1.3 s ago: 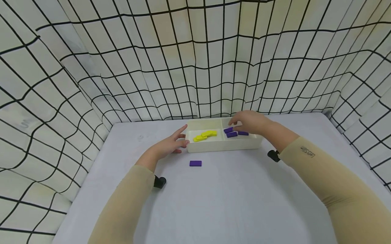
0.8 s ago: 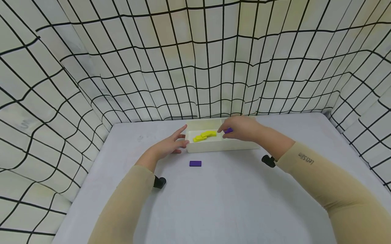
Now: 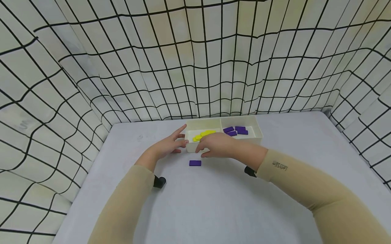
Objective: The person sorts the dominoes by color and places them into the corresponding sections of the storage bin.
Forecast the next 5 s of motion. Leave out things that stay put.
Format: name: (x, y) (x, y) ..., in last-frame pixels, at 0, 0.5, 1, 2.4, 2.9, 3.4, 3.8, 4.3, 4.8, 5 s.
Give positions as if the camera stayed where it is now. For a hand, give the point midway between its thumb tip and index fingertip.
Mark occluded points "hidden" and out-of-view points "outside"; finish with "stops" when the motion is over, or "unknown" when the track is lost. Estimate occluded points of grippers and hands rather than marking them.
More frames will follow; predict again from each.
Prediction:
purple domino: (195, 163) (195, 163) (194, 163) (196, 161) (202, 153) (225, 136) (236, 129) stops
right hand: (192, 156) (188, 162) (187, 164) (188, 163) (194, 155) (215, 138) (227, 131) stops

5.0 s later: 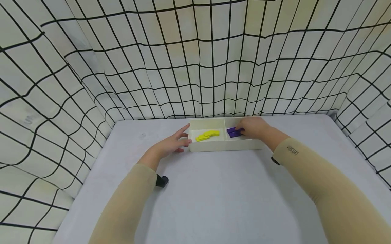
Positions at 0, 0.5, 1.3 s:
right hand: (231, 131) (232, 131) (241, 137)

